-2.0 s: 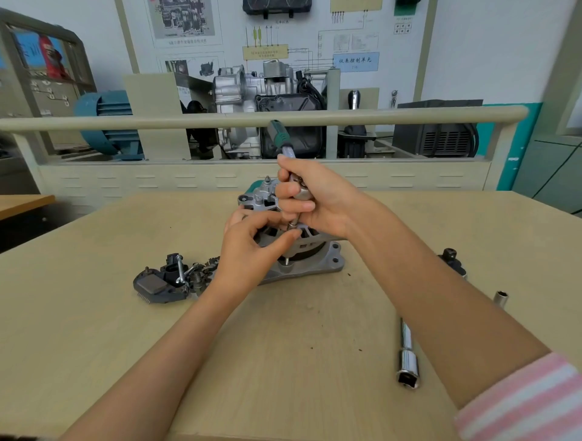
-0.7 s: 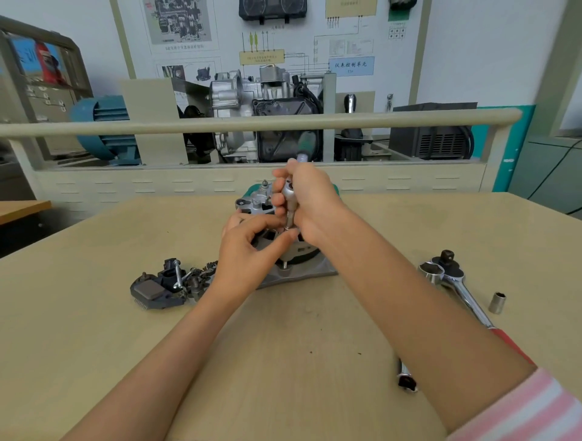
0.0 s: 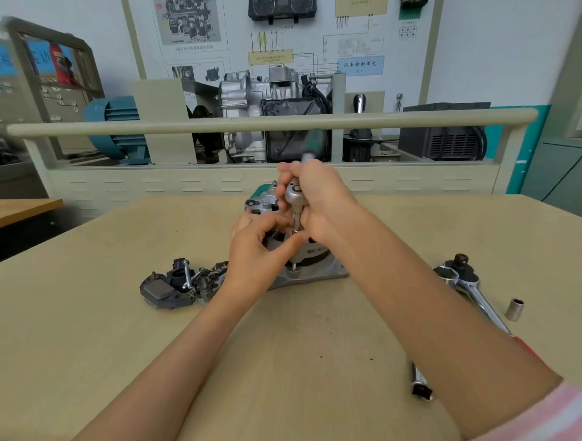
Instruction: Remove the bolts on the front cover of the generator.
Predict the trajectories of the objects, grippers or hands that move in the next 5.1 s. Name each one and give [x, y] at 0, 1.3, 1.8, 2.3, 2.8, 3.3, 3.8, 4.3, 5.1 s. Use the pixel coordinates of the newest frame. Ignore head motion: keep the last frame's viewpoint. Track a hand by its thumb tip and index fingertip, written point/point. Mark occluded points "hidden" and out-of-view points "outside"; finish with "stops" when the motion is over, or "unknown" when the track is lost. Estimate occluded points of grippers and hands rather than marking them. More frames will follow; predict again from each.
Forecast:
green-handled ratchet wrench: [306, 162] [345, 173] [285, 155] [268, 161] [290, 158] [320, 162] [334, 168] [342, 172] [315, 161]
left hand: [307, 231]/[303, 231] [298, 238]/[301, 233] [303, 233]/[304, 225] [307, 231]/[307, 223] [306, 231]/[304, 223] [311, 233]/[305, 230] [296, 237]/[297, 235] [298, 237]/[299, 234] [306, 233]/[303, 228]
right hand: [289, 170]/[276, 168] [327, 162]/[314, 175] [278, 152]/[284, 174] [259, 166]/[280, 180] [274, 162]/[282, 173] [303, 161]/[298, 172] [316, 165]/[302, 175] [318, 168]/[305, 173] [299, 167]/[288, 172]

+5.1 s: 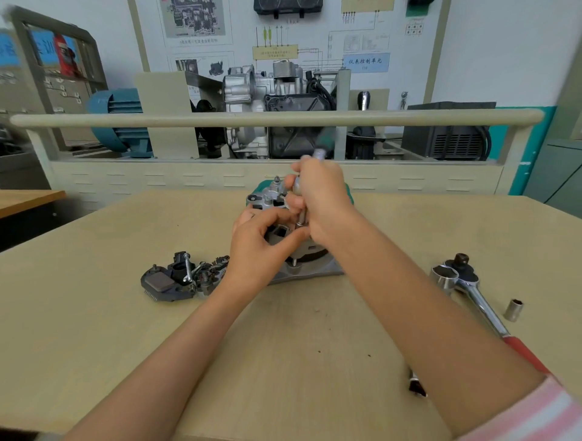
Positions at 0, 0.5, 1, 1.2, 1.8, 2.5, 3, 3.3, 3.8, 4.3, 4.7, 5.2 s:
green-handled ratchet wrench: [317, 157] [348, 172] [360, 180] [311, 157] [325, 161] [336, 166] [265, 155] [265, 157] [321, 158] [245, 177] [324, 161] [253, 170]
left hand: [307, 229]/[304, 224] [302, 231]/[301, 230] [300, 232]/[299, 230] [310, 227]/[305, 221] [304, 231]/[302, 230] [310, 228]/[301, 229] [303, 227]/[308, 227] [308, 227]/[306, 222] [305, 227]/[299, 229] [305, 226]/[305, 216] [290, 236]/[305, 240] [307, 226]/[309, 216]
right hand: [302, 163]/[290, 168] [325, 169]/[317, 171] [330, 173]/[318, 178] [294, 167]/[283, 167] [309, 164]/[301, 169] [313, 173]/[303, 161] [265, 160]/[270, 161] [259, 165]/[257, 125] [299, 164]/[342, 128] [253, 198]/[226, 169] [308, 160]/[328, 144] [262, 185]/[243, 160]

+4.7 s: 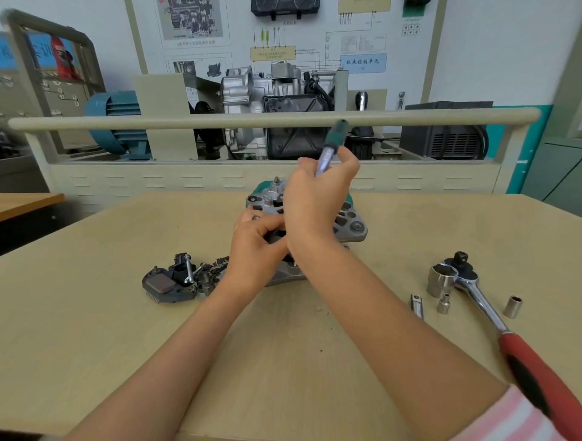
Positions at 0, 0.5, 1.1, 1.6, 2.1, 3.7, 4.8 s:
green-handled ratchet wrench: [324, 162] [254, 171] [314, 157] [249, 177] [328, 166] [288, 160] [330, 167]
left hand: [290, 237]/[306, 240] [307, 226]/[309, 216] [292, 234]/[300, 227] [305, 225]/[307, 209] [295, 233]/[303, 237] [304, 224]/[311, 221] [310, 229]/[309, 220]
right hand: [308, 161]/[327, 145] [263, 186]/[244, 161] [299, 169]/[315, 150] [260, 186]/[239, 169] [316, 167]/[312, 150] [279, 173]/[246, 161] [318, 165]/[304, 166]

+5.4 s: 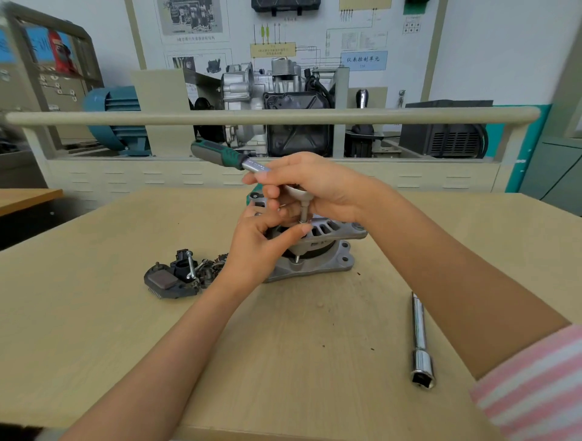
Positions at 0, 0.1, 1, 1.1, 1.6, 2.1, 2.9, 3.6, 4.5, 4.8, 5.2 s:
green-handled ratchet wrench: [255, 167] [270, 155] [260, 162] [255, 166] [360, 174] [277, 153] [323, 157] [286, 154] [279, 153] [315, 152] [318, 153]
right hand: [252, 176]/[239, 184] [265, 162]/[256, 169] [265, 182]/[250, 191] [265, 187]/[250, 190] [333, 170]/[331, 165] [272, 177]/[273, 168] [303, 170]/[302, 164] [276, 170]/[275, 159] [272, 181]/[272, 172] [297, 166]/[295, 156] [296, 169]/[293, 167]

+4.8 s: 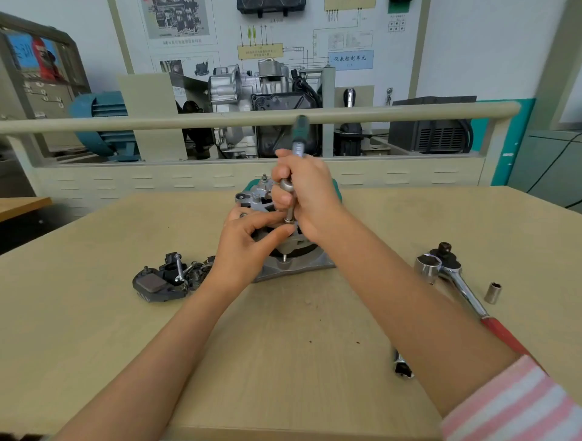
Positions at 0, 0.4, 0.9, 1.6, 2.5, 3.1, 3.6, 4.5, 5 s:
green-handled ratchet wrench: [296, 152] [299, 152] [259, 154] [287, 152] [338, 173] [270, 154] [309, 155] [257, 157] [333, 167]
left hand: [293, 223]/[294, 210] [293, 225]/[293, 215] [292, 222]/[296, 221] [292, 223]/[296, 215] [281, 230]/[290, 226] [293, 223]/[297, 217] [287, 227]/[291, 218] [293, 224]/[296, 218] [285, 231]/[290, 224]
right hand: [280, 166]/[276, 156] [279, 169]/[276, 167] [253, 178]/[245, 174] [273, 176]/[262, 168] [308, 171]/[305, 170] [261, 173]/[254, 176] [284, 164]/[282, 163] [263, 182]/[246, 183] [310, 172]/[300, 172]

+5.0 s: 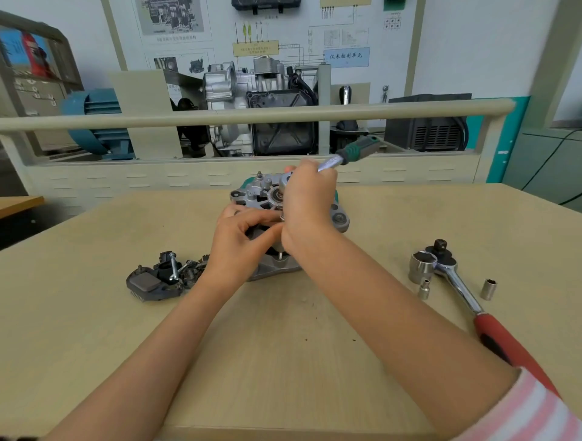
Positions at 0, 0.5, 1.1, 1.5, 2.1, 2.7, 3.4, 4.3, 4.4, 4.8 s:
green-handled ratchet wrench: [328, 164] [272, 149] [221, 178] [272, 148] [340, 171] [235, 172] [327, 162] [247, 158] [247, 157] [301, 151]
left hand: [281, 228]/[285, 222] [287, 223]/[288, 214] [282, 220]/[291, 219] [285, 222]/[285, 215] [287, 226]/[289, 217] [288, 225]/[289, 212] [294, 220]/[292, 207] [285, 219]/[292, 208] [287, 219]/[292, 207] [287, 220]/[288, 204]
right hand: [305, 169]/[296, 169] [268, 170]/[272, 172] [207, 180]/[244, 189] [262, 158]/[260, 153] [302, 171]/[300, 164] [215, 153]/[240, 189] [323, 153]/[306, 163] [236, 146]/[243, 171] [243, 143]/[246, 166] [298, 139]/[287, 155]

